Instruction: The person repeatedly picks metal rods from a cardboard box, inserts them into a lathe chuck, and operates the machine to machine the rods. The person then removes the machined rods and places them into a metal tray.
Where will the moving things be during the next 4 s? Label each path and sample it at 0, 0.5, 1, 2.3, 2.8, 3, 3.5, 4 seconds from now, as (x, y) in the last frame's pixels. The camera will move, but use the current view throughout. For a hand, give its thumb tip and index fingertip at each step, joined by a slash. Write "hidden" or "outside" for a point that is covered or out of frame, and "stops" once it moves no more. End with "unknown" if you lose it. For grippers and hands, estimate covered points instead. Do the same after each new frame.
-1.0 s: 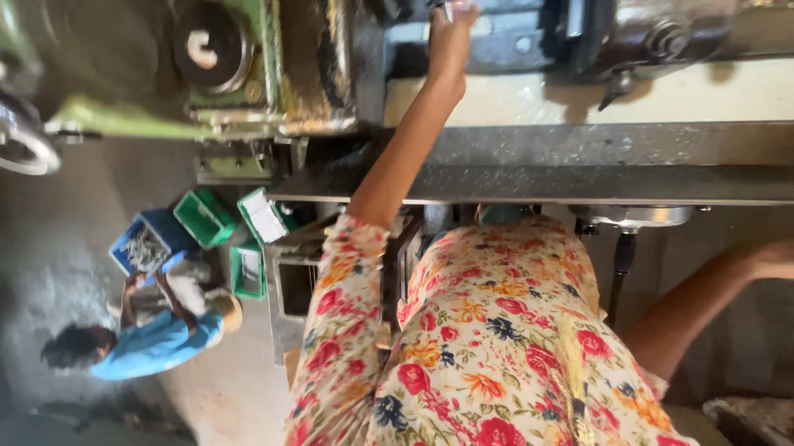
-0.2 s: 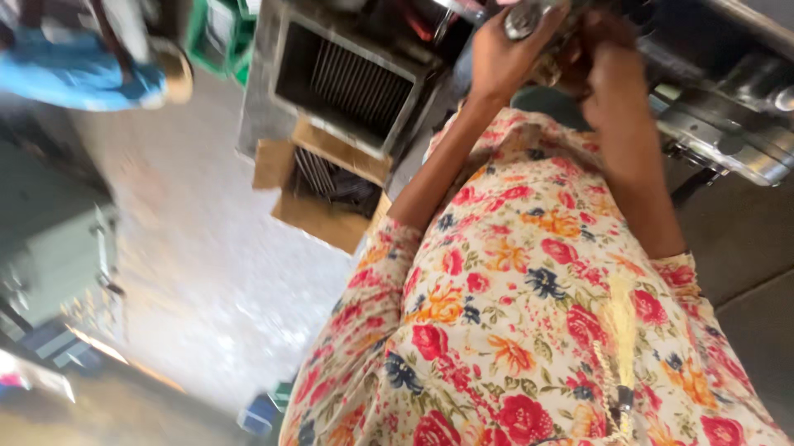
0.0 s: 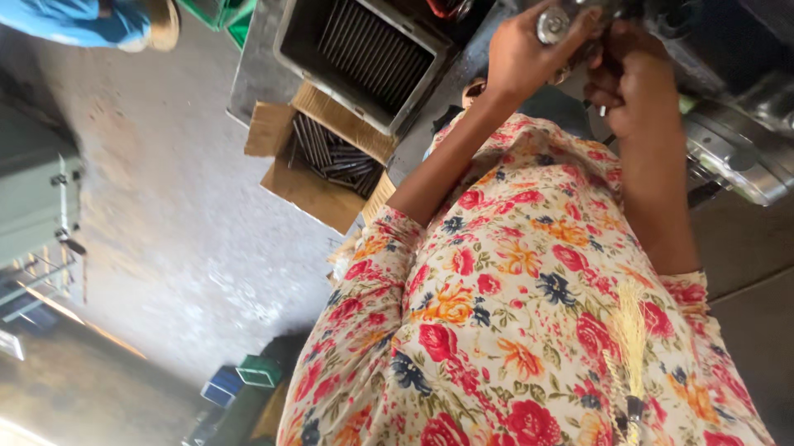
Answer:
machined metal rod: (553, 24) (513, 89) hidden hidden hidden hidden hidden hidden
small metal clamp (lathe dog): (571, 22) hidden hidden (659, 151) (629, 133) (625, 139) (602, 145) (545, 105)
left hand: (590, 22)/(568, 19) (529, 88)/(515, 79) (530, 29)/(528, 40) unknown
right hand: (618, 27)/(607, 40) (527, 89)/(540, 101) (520, 39)/(522, 42) (643, 148)/(657, 148) (636, 133)/(652, 135) (632, 136)/(647, 133) (614, 146)/(624, 148) (558, 106)/(569, 106)

